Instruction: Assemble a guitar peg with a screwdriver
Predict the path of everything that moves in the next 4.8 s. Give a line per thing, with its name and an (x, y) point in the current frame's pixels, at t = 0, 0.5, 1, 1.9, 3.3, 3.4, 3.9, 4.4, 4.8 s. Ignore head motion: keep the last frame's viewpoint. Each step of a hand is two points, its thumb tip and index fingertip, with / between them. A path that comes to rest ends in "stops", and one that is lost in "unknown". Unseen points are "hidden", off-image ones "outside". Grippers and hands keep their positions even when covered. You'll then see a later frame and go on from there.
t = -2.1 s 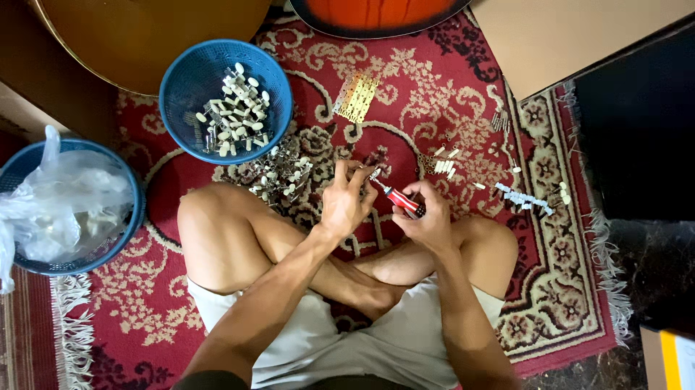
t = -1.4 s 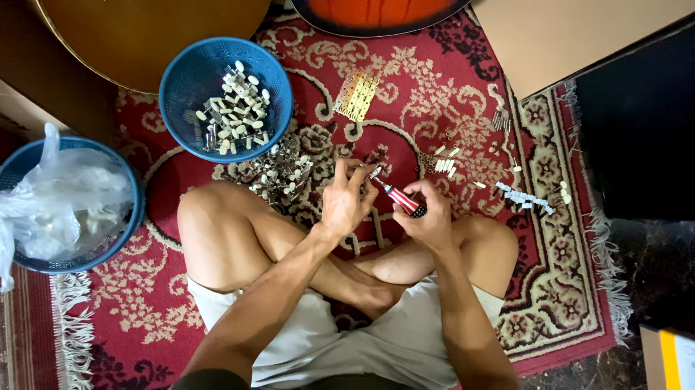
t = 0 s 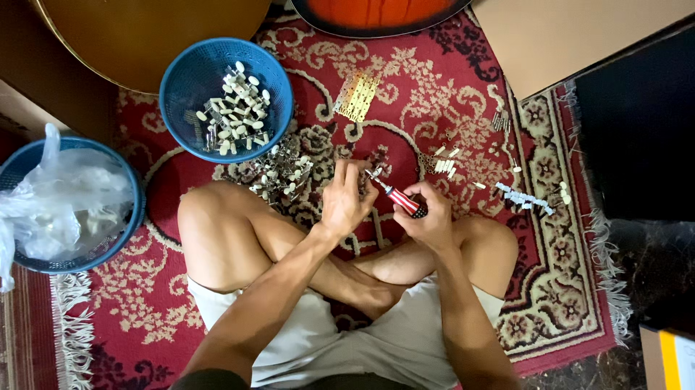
left hand: (365, 185)/(367, 167) (366, 185)/(369, 168) (366, 183)/(369, 168) (366, 185)/(368, 167) (365, 185)/(368, 168) (365, 185)/(368, 168) (368, 184)/(372, 171) (367, 177)/(377, 162) (366, 183)/(381, 168)
right hand: (398, 208)/(405, 194) (398, 207)/(404, 194) (397, 210)/(408, 191) (399, 208)/(408, 193) (400, 206)/(406, 194) (401, 207)/(405, 195) (393, 205)/(393, 187) (390, 198)/(382, 182) (387, 198)/(379, 182)

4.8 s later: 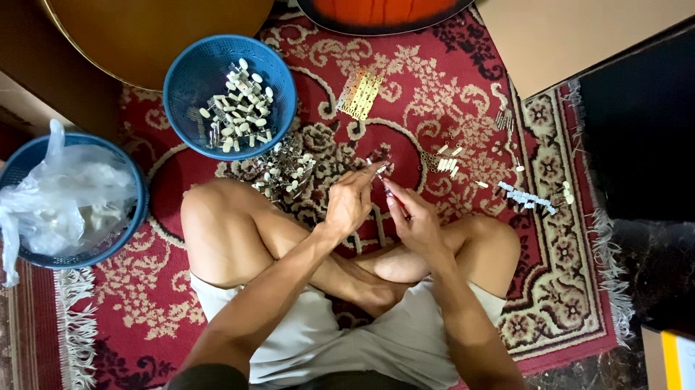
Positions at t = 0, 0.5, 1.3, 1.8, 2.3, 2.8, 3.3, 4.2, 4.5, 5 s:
metal tuning peg plate with cream knob: (378, 169) (380, 170) (380, 170) (382, 171) (379, 172) (360, 163) (359, 168) (370, 179) (373, 177) (366, 171)
left hand: (368, 180)/(384, 166) (370, 181)/(385, 167) (369, 184)/(387, 170) (370, 184)/(387, 171) (367, 185)/(384, 171) (355, 166)/(361, 155) (355, 162)/(361, 160) (366, 174)/(369, 163) (368, 170)/(371, 161) (366, 174)/(361, 152)
right hand: (389, 196)/(382, 180) (391, 198)/(380, 179) (393, 201)/(385, 184) (393, 201)/(386, 182) (390, 196)/(381, 178) (385, 197)/(389, 183) (382, 194)/(388, 186) (403, 186)/(404, 184) (400, 186)/(401, 184) (426, 175)/(427, 169)

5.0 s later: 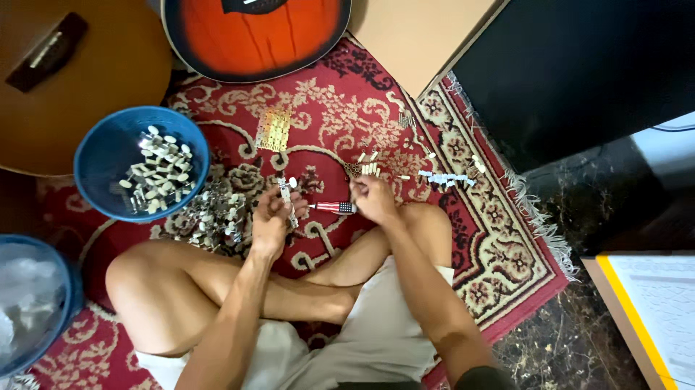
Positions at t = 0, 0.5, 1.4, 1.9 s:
metal tuning peg plate with cream knob: (289, 202) (293, 193) (299, 186) (300, 188)
left hand: (289, 204)/(280, 187) (291, 195)/(293, 193) (300, 191)/(301, 193) (301, 195)/(302, 195)
right hand: (349, 190)/(349, 185) (427, 160)/(439, 156) (474, 165)/(479, 164) (421, 150)/(425, 133)

